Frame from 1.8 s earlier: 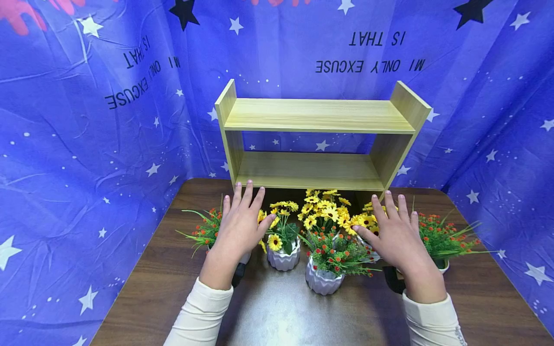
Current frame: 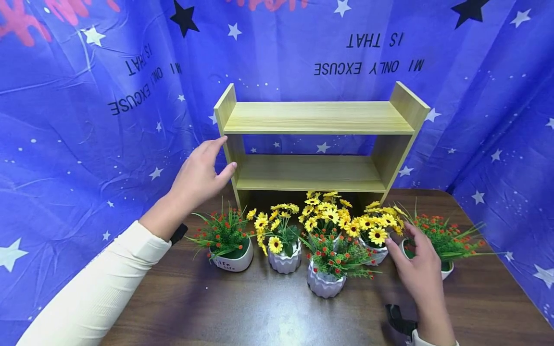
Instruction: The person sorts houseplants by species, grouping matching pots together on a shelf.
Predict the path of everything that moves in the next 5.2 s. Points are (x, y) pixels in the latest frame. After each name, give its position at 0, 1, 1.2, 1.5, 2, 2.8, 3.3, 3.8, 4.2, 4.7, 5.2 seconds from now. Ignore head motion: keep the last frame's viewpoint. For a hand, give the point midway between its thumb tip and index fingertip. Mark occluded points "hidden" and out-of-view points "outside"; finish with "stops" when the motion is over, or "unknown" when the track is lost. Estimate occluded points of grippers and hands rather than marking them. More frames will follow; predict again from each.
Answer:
yellow daisies in white ribbed pot with twine bow: (373, 240) (373, 240) (373, 240) (373, 240) (373, 240) (374, 240) (373, 240) (371, 239) (372, 241) (373, 239) (382, 233)
left hand: (229, 150) (226, 124) stops
right hand: (399, 232) (392, 247) (391, 250) (388, 252) (385, 249) (384, 247) (383, 247) (379, 245) (378, 246) (378, 245) (388, 237)

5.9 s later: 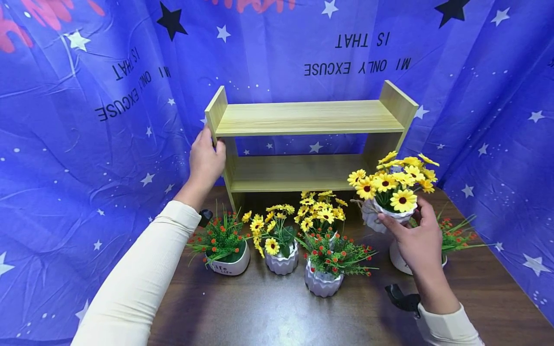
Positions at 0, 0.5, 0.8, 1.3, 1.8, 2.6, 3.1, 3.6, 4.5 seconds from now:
yellow daisies in white ribbed pot with twine bow: (387, 203) (410, 163) (412, 136) (396, 111) (389, 102) (371, 90) stops
right hand: (396, 203) (415, 163) (418, 135) (402, 111) (397, 100) (377, 88) (374, 85) (390, 88) (416, 175)

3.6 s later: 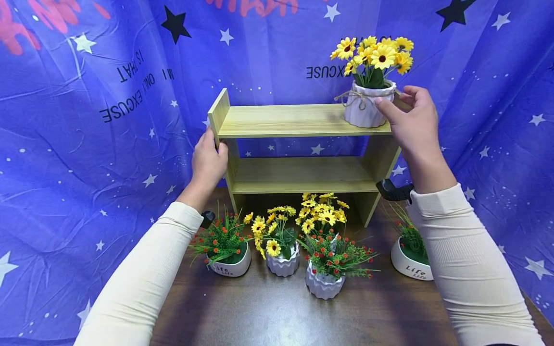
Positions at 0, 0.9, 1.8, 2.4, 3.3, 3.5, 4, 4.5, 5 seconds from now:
red-flowered grass in oval white 'Life' pot: (412, 252) (412, 252) (412, 252) (412, 252) (422, 251) (421, 250) (419, 240) (408, 217) (379, 196)
right hand: (392, 91) (417, 177) (448, 246) (445, 264) (435, 258) (436, 258) (435, 249) (420, 224) (391, 203)

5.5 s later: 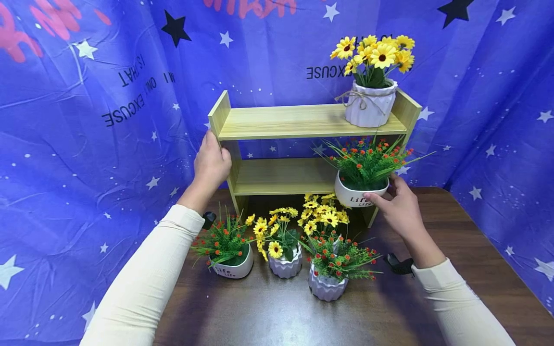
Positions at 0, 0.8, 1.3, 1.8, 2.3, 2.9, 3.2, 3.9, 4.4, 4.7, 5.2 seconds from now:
red-flowered grass in oval white 'Life' pot: (362, 177) (353, 165) (351, 160) stops
right hand: (376, 181) (366, 164) (364, 159) (373, 164) (394, 201) (384, 252) (371, 263) (346, 278) (340, 286) (335, 284) (339, 272)

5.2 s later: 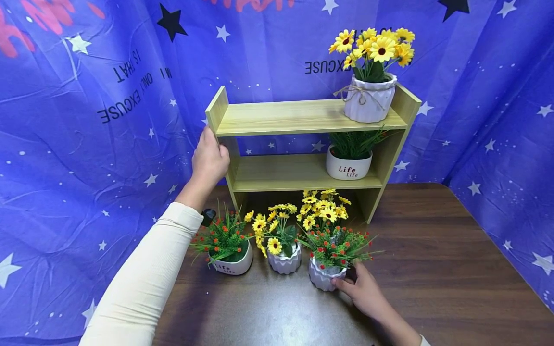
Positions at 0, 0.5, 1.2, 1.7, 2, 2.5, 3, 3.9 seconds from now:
red-flowered greenery in white ribbed pot: (330, 261) (331, 262) (331, 261) (331, 261) (331, 259) (334, 249) (333, 225) (324, 181)
right hand: (338, 269) (337, 272) (332, 269) (333, 268) (334, 267) (337, 257) (337, 232) (327, 186)

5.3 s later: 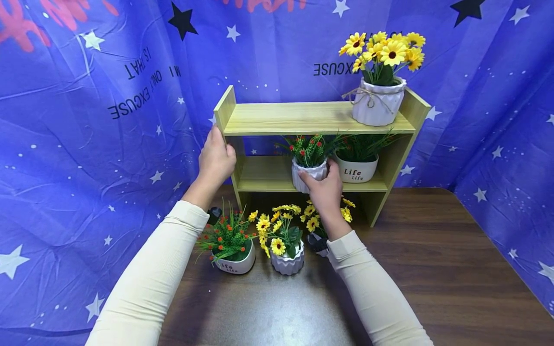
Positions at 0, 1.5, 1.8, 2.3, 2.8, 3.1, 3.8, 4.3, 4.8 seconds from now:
right hand: (313, 164) (315, 158) (319, 167) (340, 189) (355, 216) (346, 229) (333, 237) stops

